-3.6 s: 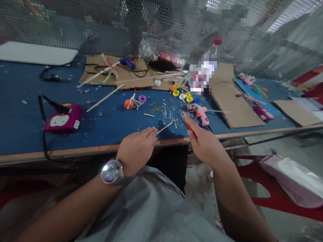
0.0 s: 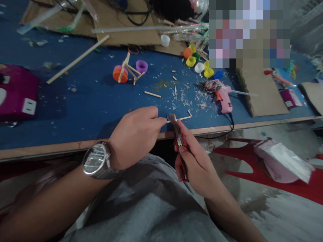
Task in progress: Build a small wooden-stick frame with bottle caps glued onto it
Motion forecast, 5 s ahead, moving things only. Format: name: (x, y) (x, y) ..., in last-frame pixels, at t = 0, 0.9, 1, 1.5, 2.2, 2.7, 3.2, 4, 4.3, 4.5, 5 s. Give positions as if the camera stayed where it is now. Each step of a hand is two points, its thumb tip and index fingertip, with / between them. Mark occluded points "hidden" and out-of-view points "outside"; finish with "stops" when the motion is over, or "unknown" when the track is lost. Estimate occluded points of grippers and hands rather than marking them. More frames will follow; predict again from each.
red utility knife: (179, 140) (180, 140) (179, 140) (179, 140) (176, 136) (175, 131) (177, 133) (176, 133) (179, 137) (175, 130) (179, 138)
right hand: (179, 146)/(179, 121) (179, 146)/(180, 122) (179, 146)/(180, 122) (178, 148)/(180, 123) (176, 152)/(176, 121) (181, 147)/(174, 117) (182, 148)/(175, 119) (181, 148)/(175, 119) (183, 153)/(176, 123) (181, 146)/(174, 117) (183, 152)/(176, 122)

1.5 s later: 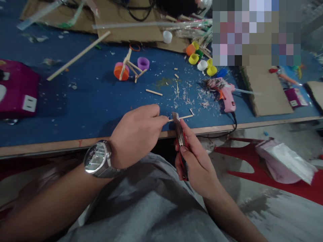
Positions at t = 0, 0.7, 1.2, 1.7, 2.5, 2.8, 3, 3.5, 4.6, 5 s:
red utility knife: (181, 139) (177, 135) (176, 129) (178, 132) (177, 132) (180, 136) (177, 128) (180, 137) (179, 135) (178, 129)
right hand: (179, 147)/(181, 121) (177, 151)/(177, 120) (182, 146)/(176, 116) (183, 147)/(177, 117) (182, 147)/(177, 118) (185, 152)/(178, 122) (182, 145)/(176, 116) (184, 151)/(177, 121) (186, 152)/(177, 123) (184, 144)/(175, 116)

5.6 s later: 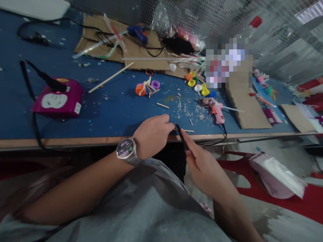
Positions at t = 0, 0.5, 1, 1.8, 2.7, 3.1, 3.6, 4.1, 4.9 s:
red utility knife: (183, 140) (213, 136) (199, 113) (183, 98) stops
thin wooden stick: (185, 130) (180, 128) (172, 123) (175, 145) (177, 116) (174, 110) (171, 109) stops
left hand: (166, 127)/(168, 134) (166, 128)/(169, 134) (157, 123)/(161, 124) (175, 144)/(171, 152) (177, 114)/(165, 127) (174, 108)/(166, 121) (169, 108)/(164, 119) stops
right hand: (188, 153)/(181, 130) (209, 146)/(210, 122) (195, 116)/(194, 102) (177, 146)/(180, 157) (179, 118)/(184, 131) (176, 112)/(180, 123) (173, 111)/(175, 122) stops

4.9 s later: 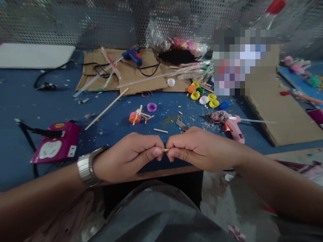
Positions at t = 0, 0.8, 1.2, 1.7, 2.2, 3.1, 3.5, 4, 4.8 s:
red utility knife: (182, 125) (182, 125) (182, 125) (182, 125) (182, 125) (206, 135) (187, 160) (180, 167) (172, 163)
thin wooden stick: (165, 150) (166, 146) (167, 145) (162, 136) (158, 125) (168, 149) (165, 151) stops
short wooden stick piece: hidden hidden hidden (183, 133) (188, 111) (179, 110) stops
left hand: (163, 149)/(160, 161) (163, 149)/(161, 152) (165, 148)/(168, 153) (166, 138)/(168, 143) (162, 126)/(164, 125) (167, 149)/(167, 150) (165, 151)/(163, 154) (162, 152)/(163, 154) (162, 152)/(161, 157)
right hand: (166, 153)/(171, 162) (171, 151)/(174, 156) (173, 151)/(172, 154) (187, 138)/(181, 142) (193, 111)/(186, 111) (206, 141)/(198, 127) (195, 174)/(186, 152) (188, 182)/(177, 157) (182, 182)/(171, 155)

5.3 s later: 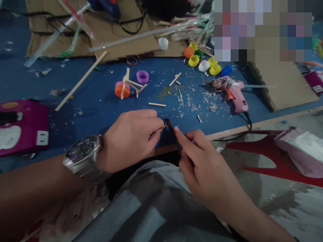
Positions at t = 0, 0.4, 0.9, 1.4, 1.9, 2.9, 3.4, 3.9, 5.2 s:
red utility knife: (174, 136) (174, 134) (170, 129) (170, 130) (185, 138) (180, 141) (177, 140) stops
left hand: (160, 128)/(160, 134) (161, 128)/(159, 136) (161, 128)/(159, 135) (161, 128)/(159, 135) (161, 127)/(159, 132) (166, 131)/(155, 129) (170, 138)/(155, 129) (170, 139)/(153, 132) (162, 133)/(155, 130)
right hand: (186, 155)/(172, 130) (184, 154)/(171, 130) (182, 162)/(162, 134) (182, 165)/(157, 146) (196, 158)/(180, 134) (185, 157)/(171, 128) (184, 156)/(171, 127) stops

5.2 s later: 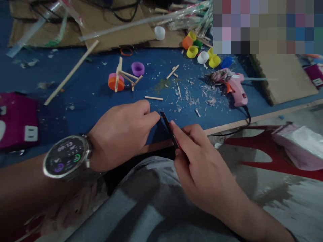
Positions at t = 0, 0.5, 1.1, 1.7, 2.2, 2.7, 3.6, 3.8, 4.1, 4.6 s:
red utility knife: (171, 134) (171, 133) (162, 120) (173, 137) (171, 135) (173, 135) (172, 132) (163, 118) (210, 105) (210, 104)
thin wooden stick: (160, 116) (160, 117) (160, 116) (159, 117) (158, 117) (158, 116) (158, 114) (154, 117) (154, 114) (144, 118)
left hand: (158, 128)/(151, 125) (155, 123)/(151, 125) (153, 124)/(151, 127) (154, 121)/(151, 126) (155, 122)/(150, 123) (158, 131)/(150, 125) (159, 132)/(151, 126) (155, 121)/(150, 124) (152, 111)/(153, 113) (142, 100)/(146, 102)
right hand: (179, 152)/(166, 123) (180, 151)/(168, 121) (172, 153)/(165, 123) (182, 154)/(169, 126) (179, 156)/(167, 127) (180, 151)/(167, 122) (177, 148)/(164, 120) (178, 145)/(163, 119) (211, 113)/(201, 93) (159, 119)/(156, 123)

